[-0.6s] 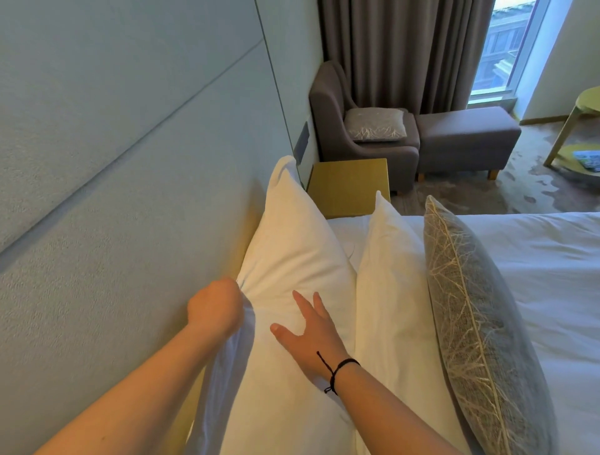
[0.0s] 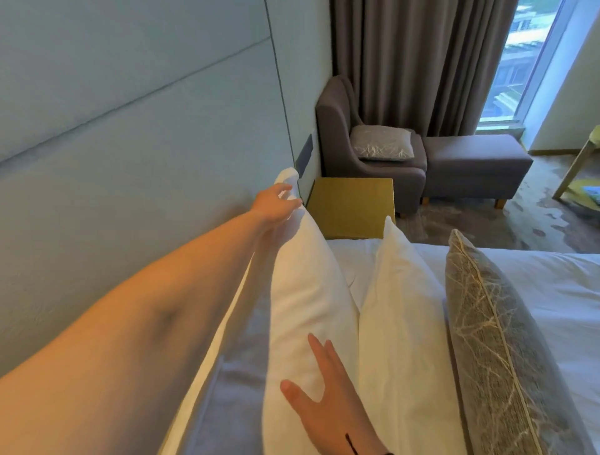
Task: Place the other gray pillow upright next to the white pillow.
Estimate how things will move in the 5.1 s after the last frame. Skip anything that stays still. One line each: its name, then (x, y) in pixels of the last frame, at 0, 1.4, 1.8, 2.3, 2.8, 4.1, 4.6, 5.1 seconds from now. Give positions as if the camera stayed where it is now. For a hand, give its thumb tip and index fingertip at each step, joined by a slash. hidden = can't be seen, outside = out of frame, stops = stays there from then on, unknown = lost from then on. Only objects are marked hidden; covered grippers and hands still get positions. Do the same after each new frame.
large white pillow: (277, 352) (256, 427) (263, 397) stops
smaller white pillow: (408, 356) (408, 356) (402, 431) outside outside (412, 448) (410, 414) (394, 411)
left hand: (300, 200)/(290, 187) (189, 372)/(205, 346) outside outside outside (366, 453)/(368, 447) (368, 293)/(361, 285) (348, 284)/(350, 270)
right hand: (281, 383)/(312, 330) outside/(316, 433) outside outside outside outside/(376, 454) outside outside

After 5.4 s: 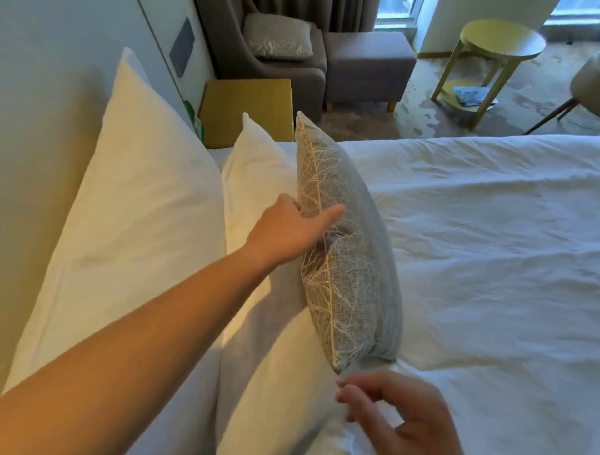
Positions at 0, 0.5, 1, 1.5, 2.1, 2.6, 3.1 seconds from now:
smaller white pillow: (267, 286) (267, 286) (267, 286) (267, 286) (267, 286) (256, 363) (255, 394)
gray patterned pillow: (347, 244) (355, 267) (344, 289) (309, 276) (318, 260) (326, 255) (327, 260)
left hand: (344, 205)/(305, 213) (343, 263)/(323, 282) (348, 274)/(321, 238) (271, 258)/(267, 228) (258, 368)/(224, 334) (238, 451)/outside outside
right hand: (343, 384)/(341, 387) (425, 270)/(425, 253) (388, 272)/(397, 260) (332, 258)/(335, 252) (359, 275)/(361, 270) (282, 347)/(311, 272) (295, 344)/(314, 281)

